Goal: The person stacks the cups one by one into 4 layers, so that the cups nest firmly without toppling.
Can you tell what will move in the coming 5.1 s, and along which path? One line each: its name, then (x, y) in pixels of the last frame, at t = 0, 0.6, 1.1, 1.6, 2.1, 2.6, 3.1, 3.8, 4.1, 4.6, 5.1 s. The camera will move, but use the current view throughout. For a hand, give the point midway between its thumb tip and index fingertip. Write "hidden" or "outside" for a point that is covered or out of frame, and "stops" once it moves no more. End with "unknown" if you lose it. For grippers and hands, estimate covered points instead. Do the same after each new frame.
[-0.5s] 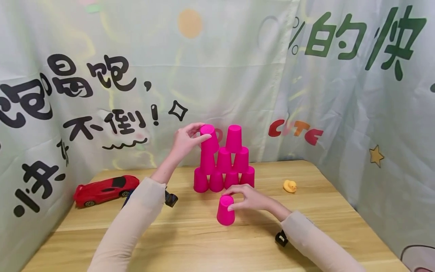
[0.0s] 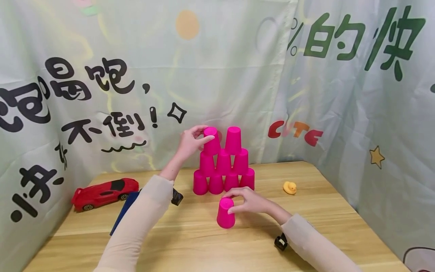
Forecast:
pink plastic cup: (226, 213) (226, 213) (226, 213) (233, 207) (244, 192) (253, 151) (239, 120) (228, 115) (227, 116) (224, 116) hidden
left hand: (215, 131) (217, 131) (213, 133) (200, 154) (202, 172) stops
right hand: (228, 207) (229, 207) (228, 207) (238, 201) (253, 186) (262, 148) (252, 113) (237, 105) (234, 105) (229, 104) unknown

